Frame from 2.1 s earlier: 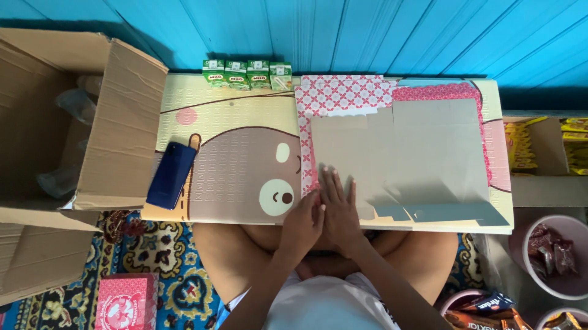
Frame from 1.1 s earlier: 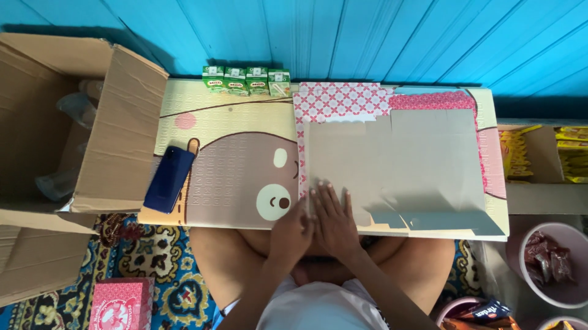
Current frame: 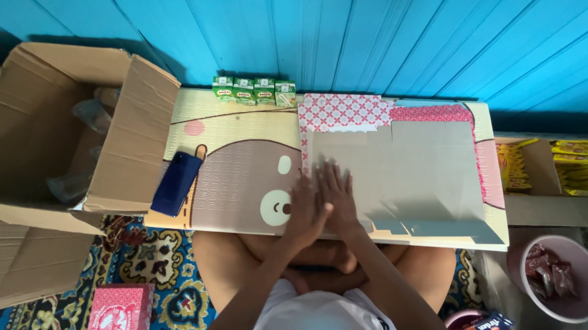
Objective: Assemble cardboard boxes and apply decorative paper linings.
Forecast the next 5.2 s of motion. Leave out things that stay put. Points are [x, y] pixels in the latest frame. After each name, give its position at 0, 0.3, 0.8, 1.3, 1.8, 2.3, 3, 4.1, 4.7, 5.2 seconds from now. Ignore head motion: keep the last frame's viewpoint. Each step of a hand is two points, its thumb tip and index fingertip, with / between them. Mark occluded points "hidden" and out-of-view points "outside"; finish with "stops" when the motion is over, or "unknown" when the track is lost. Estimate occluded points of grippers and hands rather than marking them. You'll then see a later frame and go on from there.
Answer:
flat cardboard box blank, grey inside and pink outside: [397, 182] [395, 182] [395, 181] [395, 178] [395, 177] [394, 180] [378, 190] [363, 203] [365, 191] [353, 155]
left hand: [331, 205]/[309, 175] [336, 203]/[314, 172] [330, 174]/[311, 147] [343, 178]/[324, 149] [333, 172]/[317, 149] [288, 158]/[300, 149] [286, 171]/[301, 172] [282, 226]/[279, 211] [295, 251]/[285, 242] [311, 240]/[312, 237]
right hand: [317, 192]/[316, 168] [314, 198]/[315, 168] [315, 160]/[314, 138] [317, 161]/[314, 140] [315, 157]/[316, 138] [311, 153]/[315, 148] [292, 186]/[293, 180] [426, 224]/[462, 212] [445, 196]/[472, 166] [425, 127]/[436, 97]

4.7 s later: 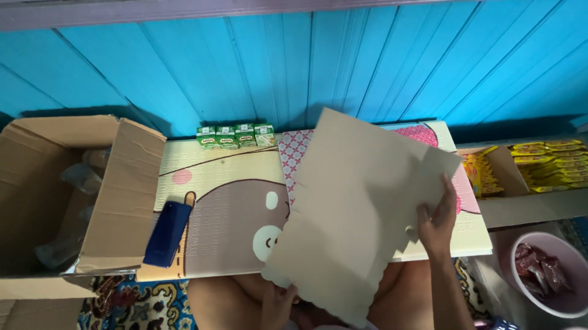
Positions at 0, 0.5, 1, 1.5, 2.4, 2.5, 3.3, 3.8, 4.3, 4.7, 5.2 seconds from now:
flat cardboard box blank, grey inside and pink outside: [354, 213] [337, 181] [341, 198] [340, 198] [359, 215] [356, 213] [336, 214] [301, 222] stops
left hand: [296, 284]/[285, 276] [310, 269]/[311, 266] [324, 288]/[323, 306] [314, 258]/[313, 255] [381, 309]/[376, 283] [378, 304]/[374, 279] [337, 232]/[334, 214] [308, 208]/[307, 201] [310, 201]/[307, 201] stops
right hand: [426, 207]/[443, 176] [396, 147]/[400, 121] [391, 171]/[399, 149] [405, 279]/[416, 266] [456, 267]/[462, 247] [451, 253]/[457, 233] [425, 205]/[425, 187] [383, 191]/[383, 179] [377, 180]/[376, 175] [378, 178]/[379, 174] [373, 182]/[377, 176]

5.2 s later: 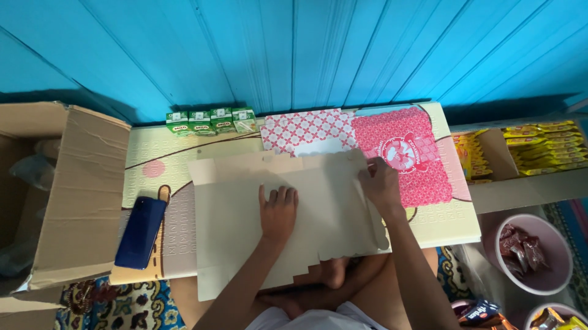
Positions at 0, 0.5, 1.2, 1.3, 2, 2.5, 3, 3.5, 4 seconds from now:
flat cardboard box blank, grey inside and pink outside: [285, 217] [284, 219] [283, 218] [283, 218] [272, 210] stops
left hand: [294, 193]/[289, 195] [293, 192]/[289, 194] [293, 192]/[288, 194] [292, 192]/[287, 194] [283, 186]/[279, 186] [283, 187]/[277, 187] [282, 187]/[278, 186] stops
right hand: [361, 172]/[365, 166] [364, 175]/[363, 172] [366, 186]/[366, 185] [368, 190]/[369, 189] [357, 185]/[357, 175] [365, 195]/[362, 187] [361, 201]/[359, 192] [366, 210]/[365, 204] [370, 219]/[372, 215]

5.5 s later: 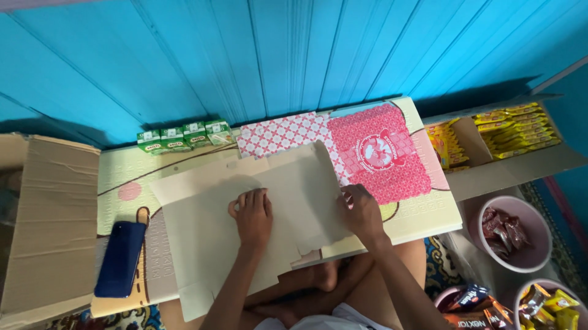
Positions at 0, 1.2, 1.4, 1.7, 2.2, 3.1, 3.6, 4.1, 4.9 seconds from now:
right hand: [342, 197]/[343, 188] [323, 148]/[328, 147] [323, 148]/[327, 147] [328, 155]/[330, 152] [331, 163]/[328, 163] [341, 180]/[338, 173] [334, 189]/[330, 176] [345, 198]/[339, 186] [347, 211]/[343, 200]

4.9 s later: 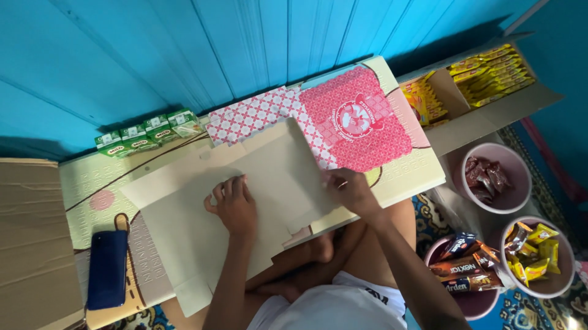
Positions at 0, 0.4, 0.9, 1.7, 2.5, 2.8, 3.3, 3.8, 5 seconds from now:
left hand: [242, 181]/[243, 180] [241, 182]/[243, 181] [241, 182]/[241, 180] [242, 182]/[241, 182] [240, 182]/[243, 183] [241, 180]/[243, 183] [239, 183]/[242, 185] [239, 184]/[243, 183] [274, 284]/[270, 282]
right hand: [331, 184]/[325, 174] [340, 191]/[336, 181] [337, 198]/[336, 189] [334, 198]/[333, 191] [324, 164]/[321, 153] [313, 152]/[311, 142] [302, 139]/[301, 132] [302, 134]/[302, 130] [332, 182]/[329, 166]

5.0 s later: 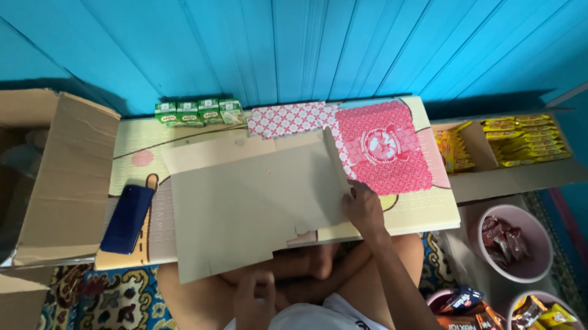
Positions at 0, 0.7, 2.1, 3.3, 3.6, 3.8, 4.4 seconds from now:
left hand: [270, 278]/[267, 276] [281, 274]/[275, 275] [251, 303]/[252, 295] [226, 199]/[226, 199] [225, 195]/[225, 198] [230, 202]/[232, 202] [261, 266]/[265, 263]
right hand: [349, 197]/[349, 183] [292, 279]/[290, 267] [245, 236]/[233, 205] [309, 256]/[310, 249] [301, 249]/[303, 242] [286, 238]/[289, 231] [272, 262]/[272, 253]

